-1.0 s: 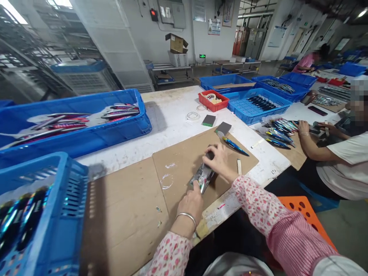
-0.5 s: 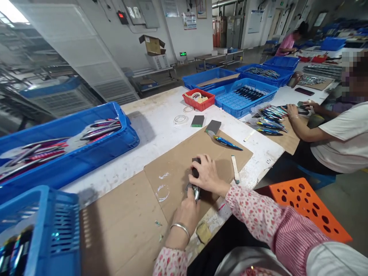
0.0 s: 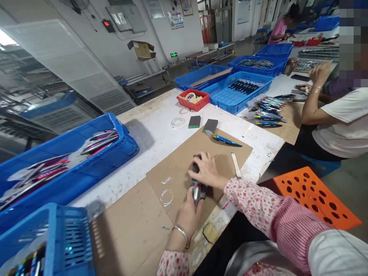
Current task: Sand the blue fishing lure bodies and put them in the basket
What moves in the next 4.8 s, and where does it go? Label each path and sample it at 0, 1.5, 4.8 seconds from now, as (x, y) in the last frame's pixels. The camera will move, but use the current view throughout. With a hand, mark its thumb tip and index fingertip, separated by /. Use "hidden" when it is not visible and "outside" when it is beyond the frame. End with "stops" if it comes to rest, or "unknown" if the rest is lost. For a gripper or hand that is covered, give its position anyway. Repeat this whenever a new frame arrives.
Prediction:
shiny blue fishing lure: (195, 195) hidden outside

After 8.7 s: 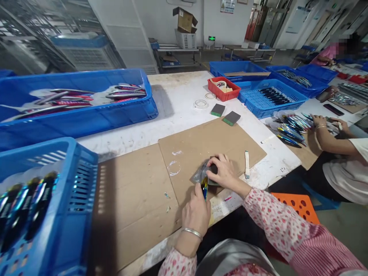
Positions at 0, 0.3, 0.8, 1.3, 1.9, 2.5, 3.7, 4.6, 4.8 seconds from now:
shiny blue fishing lure: (204, 191) (205, 191) (206, 190) (204, 191) (205, 191) (204, 193) (185, 191) stops
gray and green sanding sponge: (213, 169) (213, 171) (213, 159) (210, 171) (212, 170) (210, 168) (196, 162) (207, 159) (206, 160)
left hand: (205, 197)/(199, 184) (205, 199)/(200, 185) (205, 199)/(200, 186) (204, 200)/(200, 186) (205, 200)/(200, 186) (205, 199)/(199, 186) (188, 193)/(192, 187) stops
right hand: (207, 167)/(208, 163) (208, 166)/(208, 162) (209, 164)/(209, 160) (206, 168)/(206, 164) (207, 167)/(207, 163) (206, 167)/(206, 163) (194, 170)/(193, 163) (201, 167)/(199, 162) (201, 168)/(199, 162)

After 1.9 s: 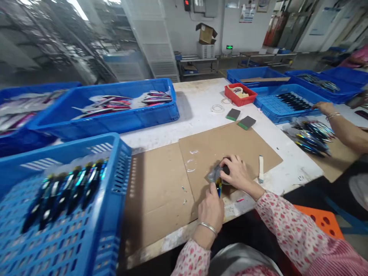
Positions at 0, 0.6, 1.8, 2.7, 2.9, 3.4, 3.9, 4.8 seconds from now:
shiny blue fishing lure: (219, 190) (217, 191) (200, 188) (201, 187) (201, 189) (201, 188) (200, 188) (205, 164)
gray and green sanding sponge: (226, 170) (224, 168) (211, 161) (221, 159) (220, 161) (217, 161) (208, 160) (240, 156)
left hand: (218, 198)/(214, 185) (218, 198)/(213, 184) (202, 189)/(206, 185) (202, 189)/(206, 183) (203, 189)/(206, 184) (203, 188)/(206, 184) (202, 188)/(204, 185) (203, 163)/(210, 164)
right hand: (221, 167)/(221, 163) (221, 167)/(220, 163) (210, 168)/(209, 162) (215, 166)/(214, 161) (215, 167)/(214, 162) (214, 166)/(213, 161) (205, 165)/(205, 160) (264, 169)/(265, 168)

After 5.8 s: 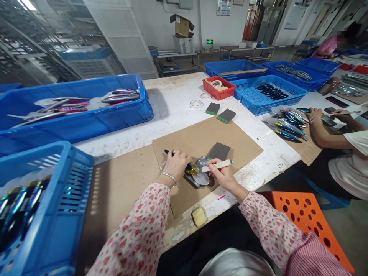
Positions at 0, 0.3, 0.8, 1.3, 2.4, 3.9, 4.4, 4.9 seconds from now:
white utility knife: (218, 165) (216, 160) (221, 168) (217, 178) (220, 175) stops
right hand: (210, 164)/(208, 167) (210, 165)/(211, 155) (204, 170)/(206, 171) (199, 177)/(202, 175) (203, 171)/(205, 174) stops

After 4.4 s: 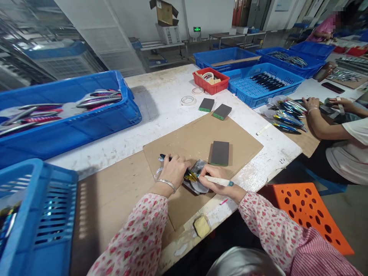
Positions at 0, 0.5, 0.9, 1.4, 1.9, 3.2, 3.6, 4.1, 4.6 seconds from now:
shiny blue fishing lure: (182, 170) (182, 170) (182, 170) (182, 170) (182, 170) (182, 170) (182, 170) (182, 170) (177, 182)
white utility knife: (218, 181) (219, 179) (219, 182) (219, 181) (217, 178) (218, 178) (218, 176) (218, 177) (241, 163)
left hand: (180, 169)/(188, 170) (181, 169)/(188, 169) (180, 169)/(187, 169) (180, 169)/(188, 168) (180, 169)/(188, 168) (180, 169)/(188, 169) (180, 169)/(188, 168) (180, 169)/(188, 168) (174, 184)/(180, 178)
right hand: (200, 178)/(204, 180) (200, 176)/(204, 179) (201, 179)/(207, 182) (201, 180)/(206, 182) (200, 180)/(206, 182) (200, 178)/(205, 181) (200, 177)/(205, 180) (200, 178)/(205, 180) (227, 157)/(227, 164)

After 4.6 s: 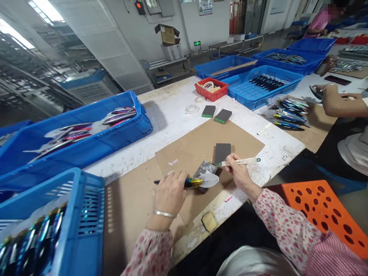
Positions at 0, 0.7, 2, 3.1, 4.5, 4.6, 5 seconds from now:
shiny blue fishing lure: (186, 182) (191, 198) (195, 198) (198, 196) (199, 196) (199, 195) (192, 196)
white utility knife: (241, 162) (235, 174) (224, 188) (222, 193) (225, 183) (226, 181) (221, 164)
left hand: (183, 184)/(188, 179) (195, 198)/(191, 192) (199, 197)/(192, 199) (201, 196)/(194, 195) (202, 196)/(194, 195) (201, 196)/(193, 195) (194, 197)/(192, 191)
right hand: (228, 157)/(229, 164) (216, 177)/(217, 178) (207, 185)/(209, 186) (206, 192)/(209, 192) (207, 183)/(209, 186) (209, 180)/(211, 183) (206, 173)/(207, 176)

